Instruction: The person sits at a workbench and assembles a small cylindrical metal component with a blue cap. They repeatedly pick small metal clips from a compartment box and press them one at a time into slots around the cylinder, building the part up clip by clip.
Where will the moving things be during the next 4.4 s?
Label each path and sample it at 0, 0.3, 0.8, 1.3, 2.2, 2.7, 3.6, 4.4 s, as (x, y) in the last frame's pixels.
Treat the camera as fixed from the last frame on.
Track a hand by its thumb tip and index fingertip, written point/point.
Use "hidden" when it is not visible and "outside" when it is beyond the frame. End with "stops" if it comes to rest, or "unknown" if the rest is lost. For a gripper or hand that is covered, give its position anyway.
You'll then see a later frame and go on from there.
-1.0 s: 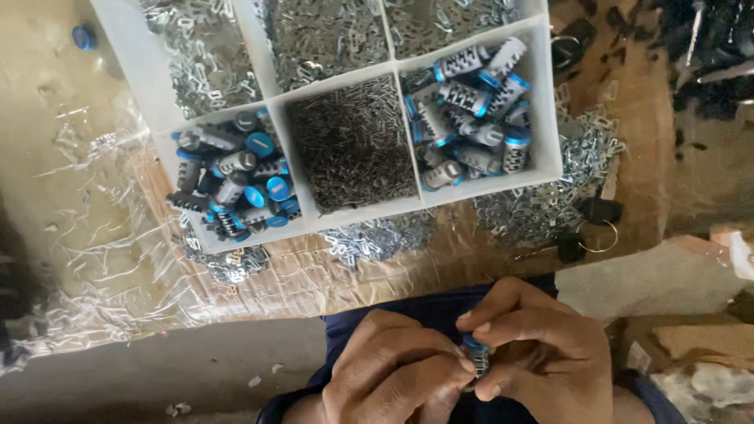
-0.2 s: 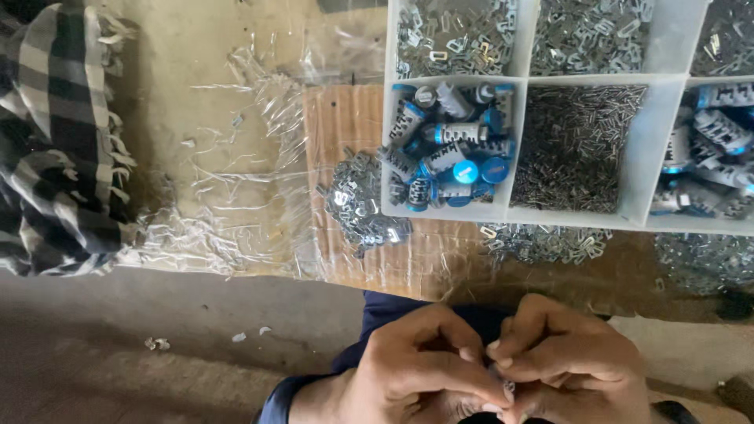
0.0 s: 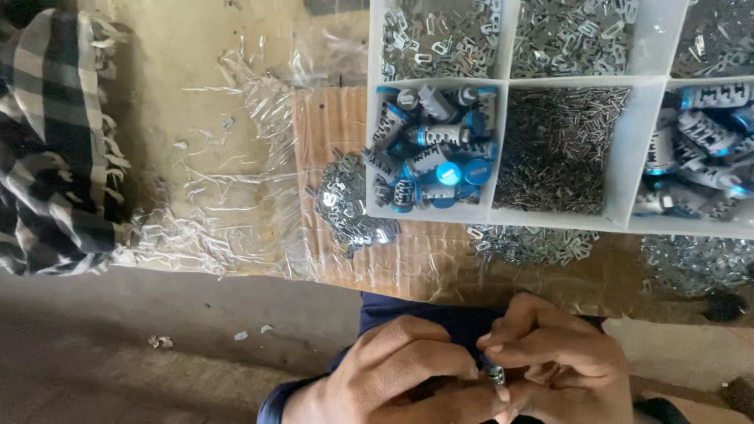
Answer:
grey slotted lock cylinder with blue cap: (494, 371) (495, 368) (496, 364) (541, 365) (529, 359) (518, 376) (547, 389) (507, 393)
left hand: (452, 412)/(470, 401) outside/(517, 417) (462, 375)/(451, 372) (545, 372)/(562, 340) (552, 384)/(548, 381) (438, 306)/(424, 273) (423, 303)/(400, 252) (507, 416)/(513, 401)
right hand: (508, 380)/(500, 345) (530, 407)/(516, 387) (504, 398)/(502, 336) (555, 407)/(546, 332) (535, 384)/(543, 341) (520, 404)/(517, 351) (544, 420)/(552, 359) (511, 401)/(505, 371)

